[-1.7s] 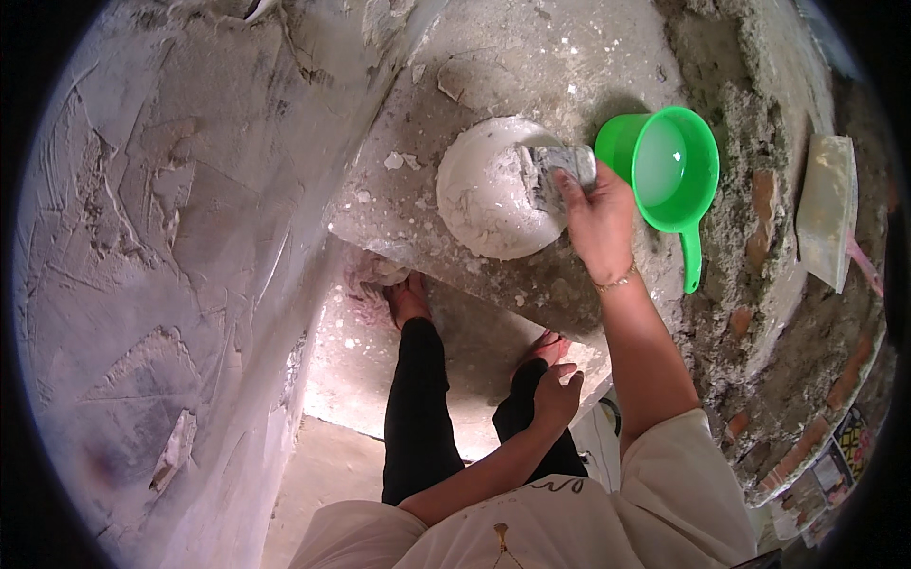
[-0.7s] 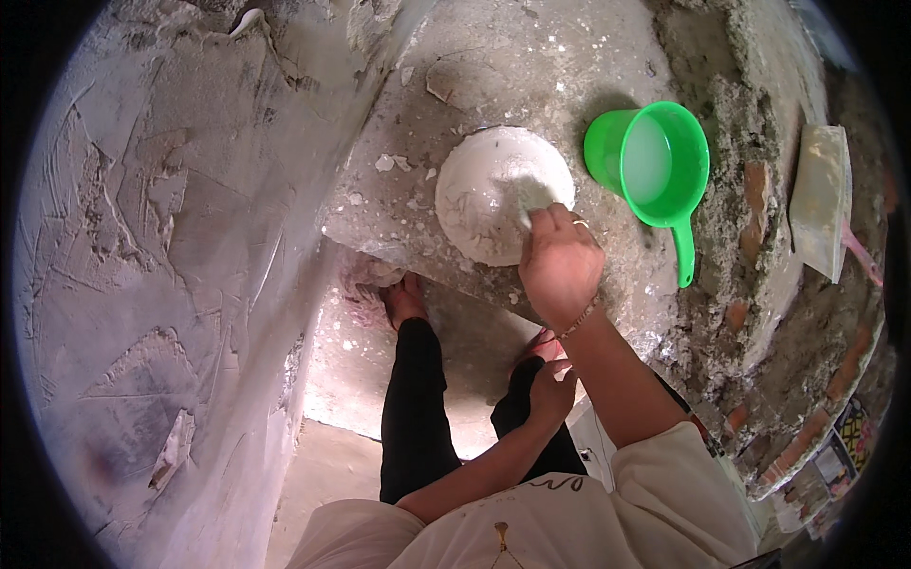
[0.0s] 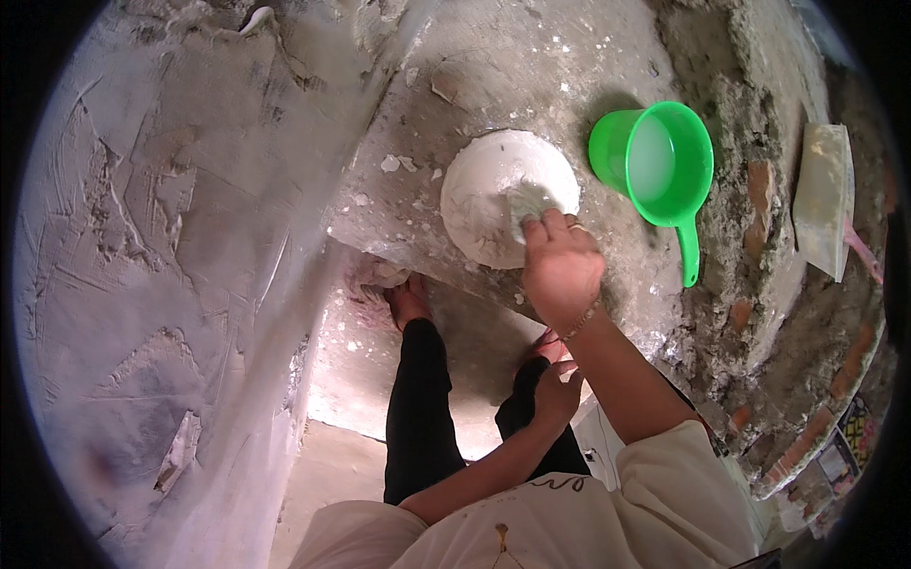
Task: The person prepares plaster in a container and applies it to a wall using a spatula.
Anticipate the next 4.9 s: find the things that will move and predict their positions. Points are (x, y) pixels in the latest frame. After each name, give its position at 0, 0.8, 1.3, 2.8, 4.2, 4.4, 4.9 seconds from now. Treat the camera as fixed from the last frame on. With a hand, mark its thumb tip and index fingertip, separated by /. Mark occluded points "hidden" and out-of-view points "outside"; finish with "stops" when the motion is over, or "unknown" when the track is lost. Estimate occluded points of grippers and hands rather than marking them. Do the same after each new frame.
plaster-covered rectangular scraper: (528, 211) (563, 217) (571, 217) (566, 219) (537, 211) (513, 185) (523, 212)
left hand: (579, 370)/(573, 366) (580, 371)/(575, 366) (579, 372)/(574, 368) (515, 332)/(503, 323) (529, 339)/(512, 328) (532, 341)/(517, 329) (536, 340)/(526, 330)
right hand: (538, 244)/(533, 228) (560, 212)/(560, 202) (571, 216)/(575, 214) (568, 223)/(575, 219) (544, 245)/(537, 216) (525, 227)/(516, 193) (539, 240)/(531, 209)

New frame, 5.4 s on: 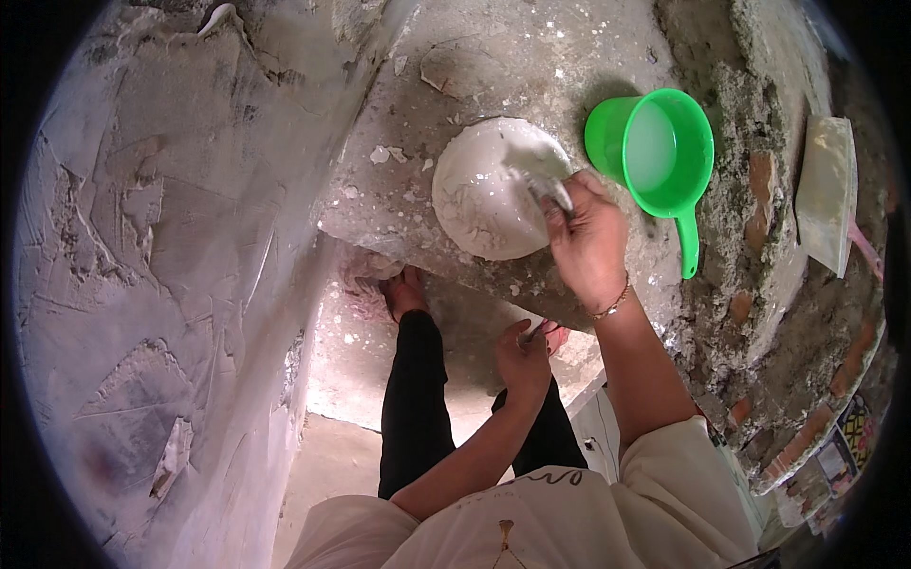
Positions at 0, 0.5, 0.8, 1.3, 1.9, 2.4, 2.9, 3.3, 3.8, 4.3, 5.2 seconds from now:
plaster-covered rectangular scraper: (551, 193) (525, 206) (511, 216) (566, 222) (558, 205) (547, 205) (550, 215) (547, 74) outside (407, 24) outside
left hand: (534, 335)/(521, 323) (536, 334)/(522, 322) (547, 332)/(536, 324) (542, 334)/(535, 326) (542, 338)/(536, 329) (547, 339)/(539, 331) (548, 337)/(542, 330) (547, 337)/(543, 326) (555, 341)/(550, 337) (553, 338)/(553, 339) (557, 334)/(551, 325)
right hand: (546, 208)/(548, 197) (539, 232)/(530, 205) (526, 242)/(507, 210) (573, 212)/(571, 207) (564, 199)/(567, 195) (549, 191)/(553, 191) (567, 203)/(545, 197) (571, 101)/(560, 74) (363, 1)/outside (421, 54)/(421, 42) outside

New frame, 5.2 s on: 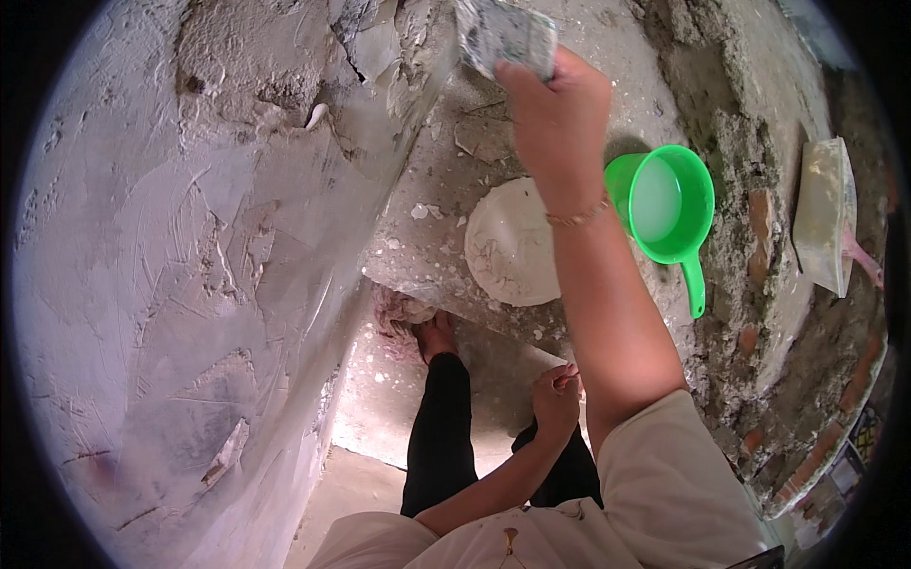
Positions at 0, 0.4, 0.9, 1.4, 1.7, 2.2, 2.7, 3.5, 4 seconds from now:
plaster-covered rectangular scraper: (507, 37) (500, 94) (448, 146) (497, 105) (438, 78) (490, 117) (438, 134) (446, 69) (362, 94)
right hand: (496, 74)/(496, 66) (486, 125)/(474, 104) (456, 165)/(451, 142) (490, 109)/(482, 102) (444, 70)/(444, 71) (491, 114)/(490, 106) (443, 150)/(442, 120) (442, 92)/(450, 86) (380, 162)/(380, 97)

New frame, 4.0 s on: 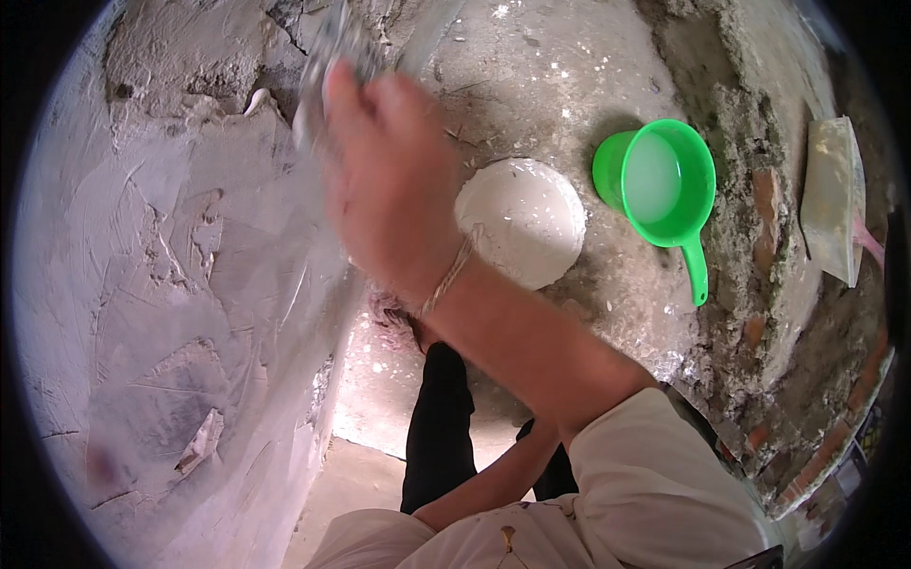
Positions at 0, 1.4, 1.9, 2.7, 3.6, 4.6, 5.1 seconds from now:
plaster-covered rectangular scraper: (330, 74) (599, 244) (585, 237) (565, 223) (556, 223) (496, 17) (487, 14)
left hand: (581, 377)/(572, 363) (452, 283)/(429, 258) (444, 255)/(435, 234) (439, 246)/(441, 229) (423, 265)/(428, 246) (430, 283)/(437, 263) (428, 285)/(433, 271)
right hand: (353, 143)/(348, 75) (606, 248)/(611, 239) (584, 240)/(598, 221) (565, 223)/(572, 212) (572, 224)/(560, 202) (464, 39)/(462, 36) (466, 48)/(472, 57)

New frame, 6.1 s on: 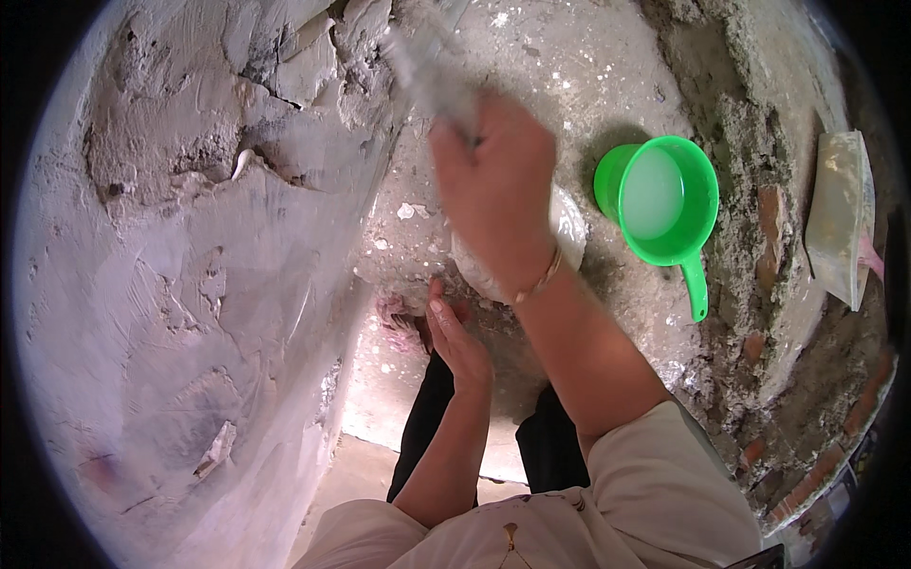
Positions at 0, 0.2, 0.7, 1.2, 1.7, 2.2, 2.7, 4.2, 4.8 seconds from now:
plaster-covered rectangular scraper: (434, 78) (412, 31) (467, 25) (453, 12) (436, 32) (416, 57) (393, 89) (515, 75) (393, 149)
thin metal putty knife: (404, 284) (407, 283) (407, 292) (409, 293) (414, 293) (413, 306) (410, 309) (407, 307) (407, 316)
left hand: (433, 303)/(442, 283) (432, 305)/(441, 283) (434, 310)/(440, 292) (437, 313)/(442, 293) (445, 316)/(445, 294) (432, 324)/(436, 300) (431, 324)/(430, 305) (428, 322)/(431, 306) (446, 325)/(443, 304)
right hand: (440, 120)/(436, 110) (418, 68)/(419, 64) (452, 64)/(456, 57) (425, 52)/(436, 53) (384, 105)/(389, 52) (361, 124)/(348, 46) (382, 130)/(381, 71) (486, 118)/(498, 99) (385, 182)/(389, 108)

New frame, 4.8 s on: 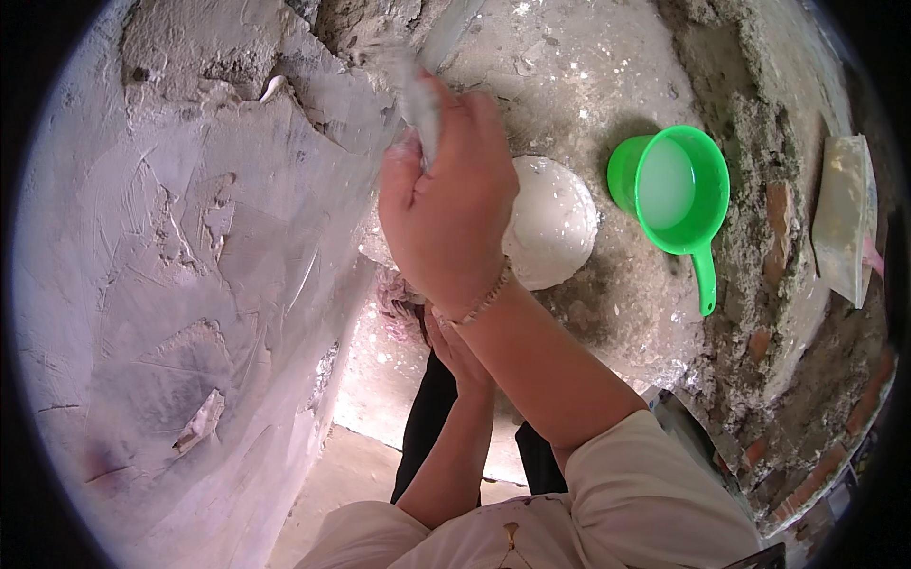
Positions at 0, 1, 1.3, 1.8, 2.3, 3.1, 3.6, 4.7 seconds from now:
plaster-covered rectangular scraper: (419, 111) (495, 70) (487, 65) (528, 63) (589, 252) (587, 241) (575, 228) (544, 225)
thin metal putty knife: (410, 300) (410, 297) (411, 294) (412, 296) (401, 282) (414, 273) stops
left hand: (450, 310)/(446, 291) (432, 311)/(436, 292) (435, 309)/(438, 293) (435, 309)/(437, 294) (430, 303)/(428, 288) (446, 284)/(456, 259) stops
right hand: (407, 145)/(419, 69) (483, 96)/(500, 90) (480, 82)/(487, 76) (517, 79)/(534, 68) (592, 260)/(594, 249) (584, 249)/(594, 239) (574, 234)/(580, 219) (548, 237)/(552, 224)

